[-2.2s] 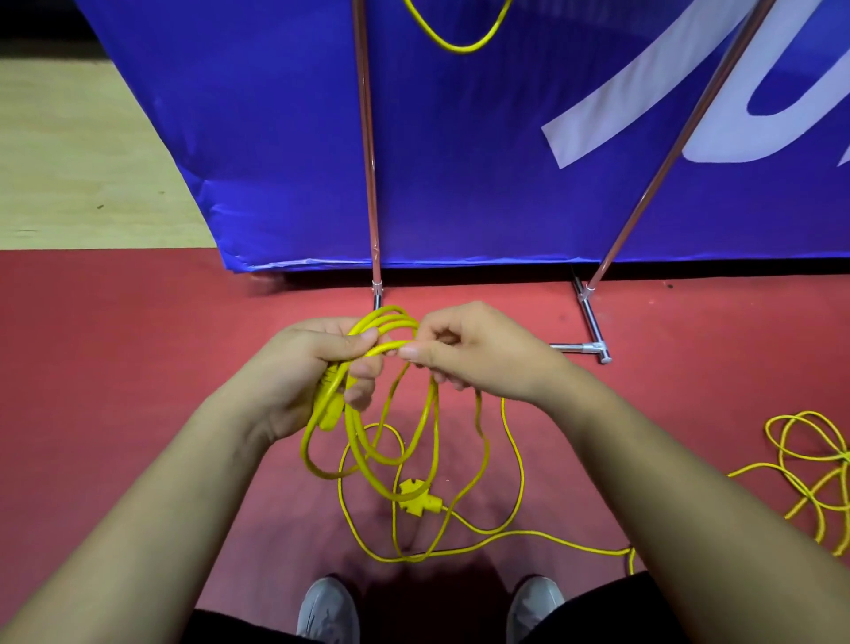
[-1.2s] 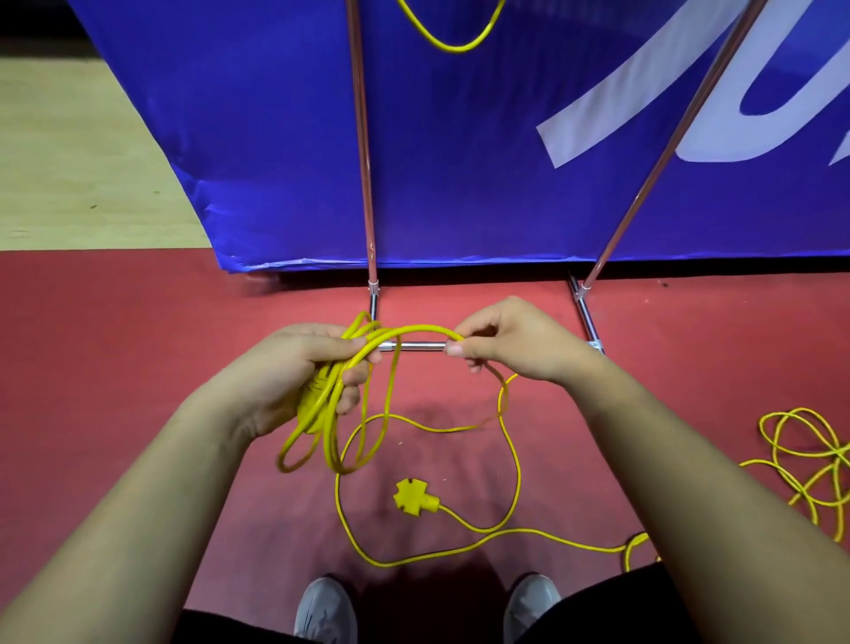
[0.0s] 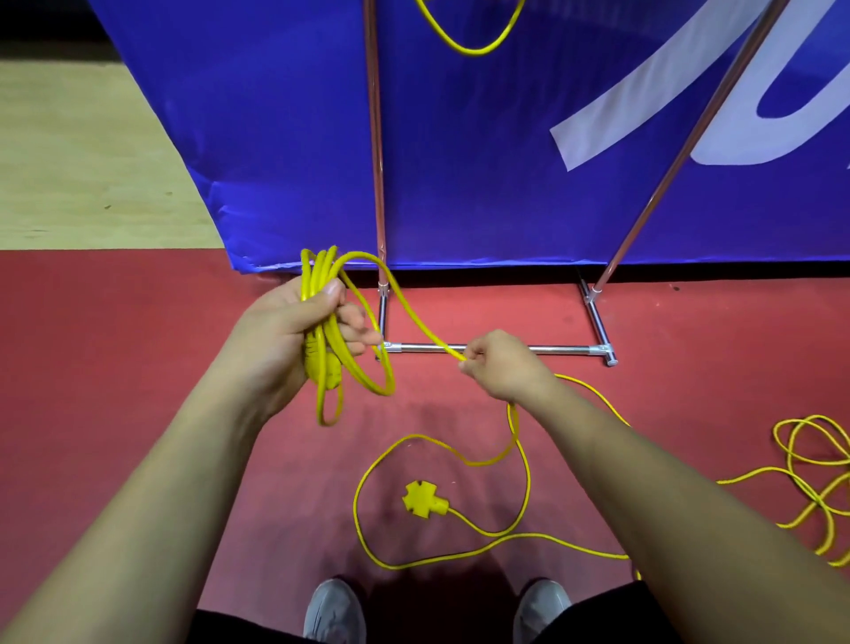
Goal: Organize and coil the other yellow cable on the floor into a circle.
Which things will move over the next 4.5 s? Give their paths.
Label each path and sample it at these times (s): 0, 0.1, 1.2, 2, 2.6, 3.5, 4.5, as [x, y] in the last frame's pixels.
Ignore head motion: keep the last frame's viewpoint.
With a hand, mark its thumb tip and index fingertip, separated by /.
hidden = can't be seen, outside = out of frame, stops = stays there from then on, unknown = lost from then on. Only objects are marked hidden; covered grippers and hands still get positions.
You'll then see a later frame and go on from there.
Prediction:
yellow extension cable: [325, 332] [330, 336] [350, 387] [355, 385] [329, 382] [343, 396] [330, 351]
left hand: [341, 284]/[347, 299] [354, 300]/[356, 313] [387, 347]/[394, 360] [381, 333]/[398, 369] [369, 334]/[365, 343] [393, 350]/[396, 370] [345, 296]/[359, 312]
right hand: [462, 366]/[475, 378] [451, 400]/[454, 409] [397, 353]/[415, 360] [415, 343]/[420, 339] [457, 381]/[469, 375] [422, 321]/[412, 313] [427, 407]/[440, 415]

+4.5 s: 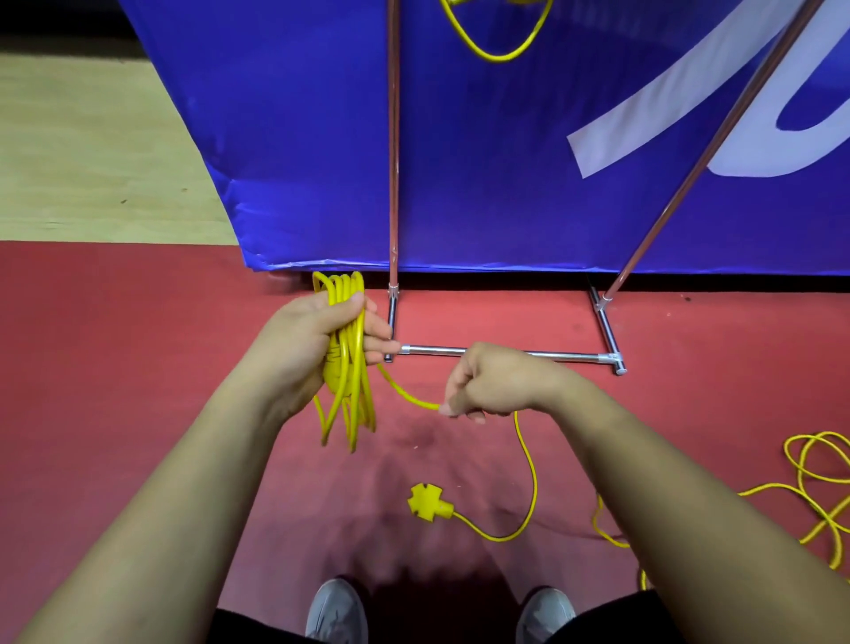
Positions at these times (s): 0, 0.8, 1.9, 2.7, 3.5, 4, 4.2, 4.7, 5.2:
yellow extension cable: [348, 351] [378, 393] [368, 393] [366, 393] [341, 331] [372, 390] [361, 373] [374, 395] [354, 386]
left hand: [366, 297]/[379, 313] [422, 355]/[432, 367] [410, 353]/[423, 365] [427, 358]/[416, 363] [358, 279]/[376, 278] [422, 371]/[415, 362] [409, 325]/[413, 322] [411, 356]/[427, 365] [402, 343]/[402, 343]
right hand: [442, 410]/[455, 418] [488, 332]/[483, 339] [491, 335]/[494, 337] [464, 343]/[458, 333] [448, 383]/[462, 391] [455, 332]/[454, 331] [486, 348]/[486, 355] [464, 322]/[458, 330] [473, 381]/[474, 380]

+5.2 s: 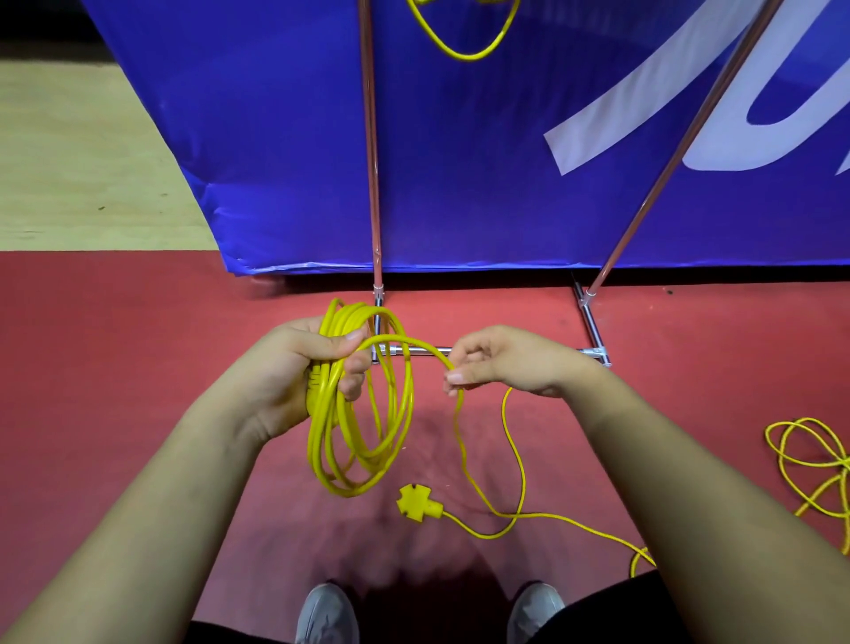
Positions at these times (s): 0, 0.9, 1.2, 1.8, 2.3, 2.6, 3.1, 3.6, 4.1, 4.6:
yellow extension cable: [328, 388] [332, 397] [350, 394] [345, 398] [344, 408] [335, 393] [296, 338] [327, 335] [347, 389] [346, 398]
left hand: [372, 344]/[372, 344] [360, 341]/[373, 359] [384, 339]/[393, 366] [373, 380]/[394, 372] [396, 362]/[415, 376] [376, 364]/[385, 361] [319, 287]/[339, 287] [339, 286]/[352, 281] [400, 342]/[400, 350] [397, 369]/[406, 375]
right hand: [451, 380]/[452, 378] [460, 336]/[458, 330] [436, 323]/[423, 314] [453, 332]/[460, 330] [419, 342]/[422, 337] [441, 324]/[446, 328] [472, 354]/[476, 359] [432, 387]/[442, 389] [431, 347]/[430, 344] [462, 319]/[462, 322]

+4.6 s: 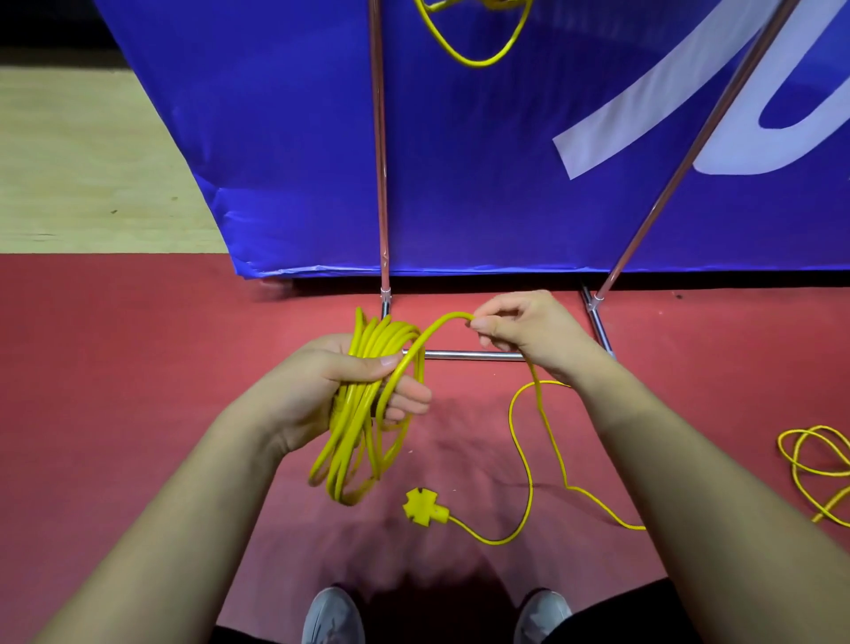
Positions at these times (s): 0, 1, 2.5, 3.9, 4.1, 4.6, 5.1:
yellow extension cable: [356, 404] [366, 401] [370, 400] [372, 357] [374, 358] [380, 403] [371, 408]
left hand: [408, 376]/[417, 381] [402, 376]/[411, 373] [410, 367]/[412, 372] [399, 313]/[397, 306] [400, 328]/[405, 328] [419, 355]/[420, 353] [397, 382]/[420, 372]
right hand: [472, 325]/[472, 328] [470, 342]/[471, 345] [464, 333]/[464, 340] [494, 373]/[498, 378] [454, 391]/[465, 395] [459, 349]/[455, 343] [469, 329]/[469, 329]

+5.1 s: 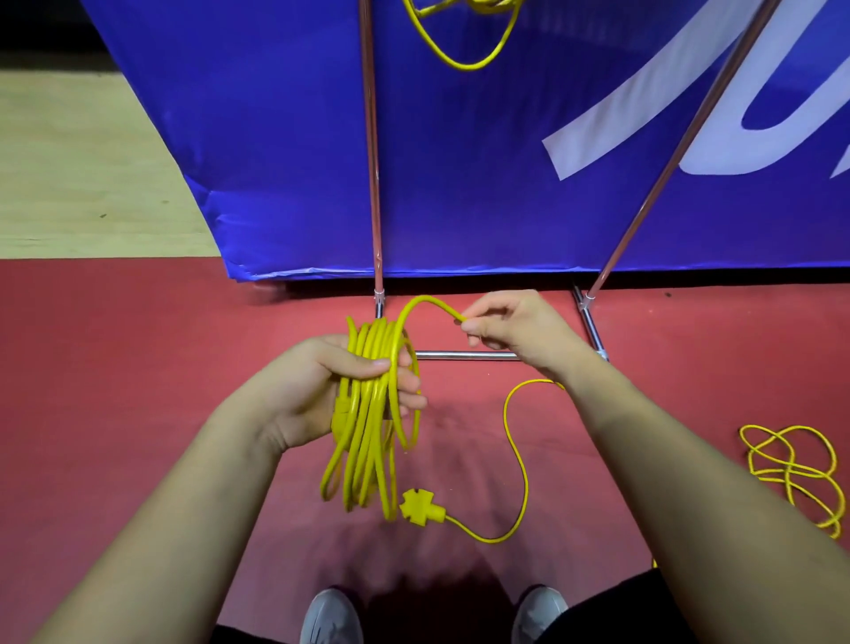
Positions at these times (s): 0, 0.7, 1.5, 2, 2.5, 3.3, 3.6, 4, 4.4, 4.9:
yellow extension cable: [367, 406] [353, 397] [367, 402] [369, 413] [321, 340] [358, 384] [339, 371] [361, 398] [347, 393] [354, 406]
left hand: [393, 380]/[415, 369] [399, 360]/[396, 360] [405, 354]/[411, 360] [425, 363]/[432, 370] [322, 274]/[327, 280] [398, 353]/[406, 367] [368, 318]/[372, 314] [382, 346]/[406, 350] [394, 342]/[398, 344] [394, 355]/[406, 368]
right hand: [463, 327]/[462, 327] [469, 359]/[467, 362] [421, 343]/[424, 337] [442, 326]/[434, 330] [455, 348]/[469, 357] [416, 343]/[412, 353] [461, 333]/[459, 335] [444, 302]/[440, 303] [398, 326]/[390, 320] [446, 329]/[444, 325]

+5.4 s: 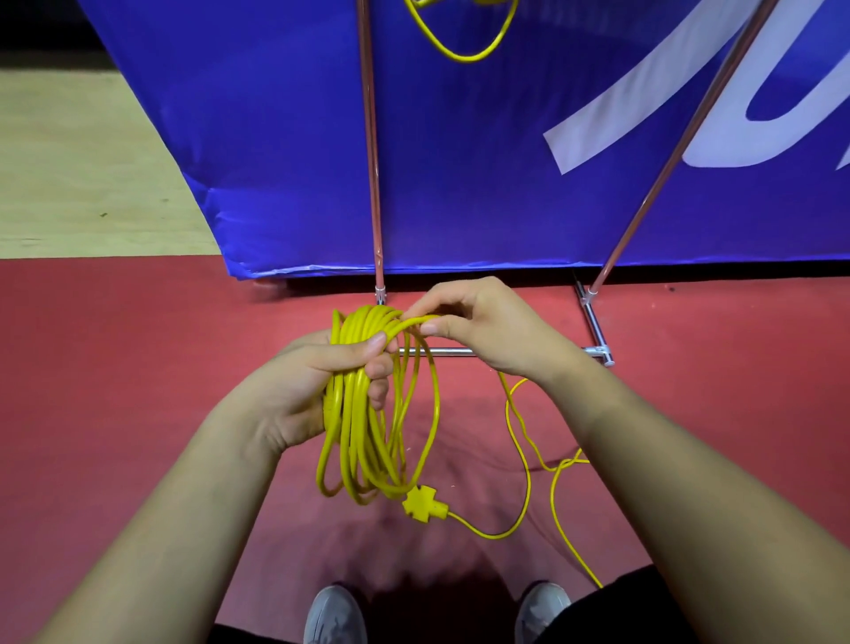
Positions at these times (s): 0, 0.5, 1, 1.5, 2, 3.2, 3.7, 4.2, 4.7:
yellow extension cable: [353, 398] [355, 403] [332, 365] [339, 358] [353, 381] [351, 395] [360, 404] [339, 382] [322, 343]
left hand: [395, 347]/[401, 348] [396, 354]/[405, 361] [357, 308]/[363, 314] [368, 316]/[377, 315] [382, 332]/[395, 337] [392, 365]/[398, 355] [403, 357]/[412, 367] [367, 332]/[374, 334] [323, 280]/[339, 281]
right hand: [423, 328]/[409, 321] [424, 322]/[416, 318] [477, 376]/[481, 386] [408, 406]/[418, 412] [459, 362]/[461, 361] [458, 352]/[461, 346] [416, 331]/[421, 323] [465, 364]/[472, 365] [438, 361]/[440, 370]

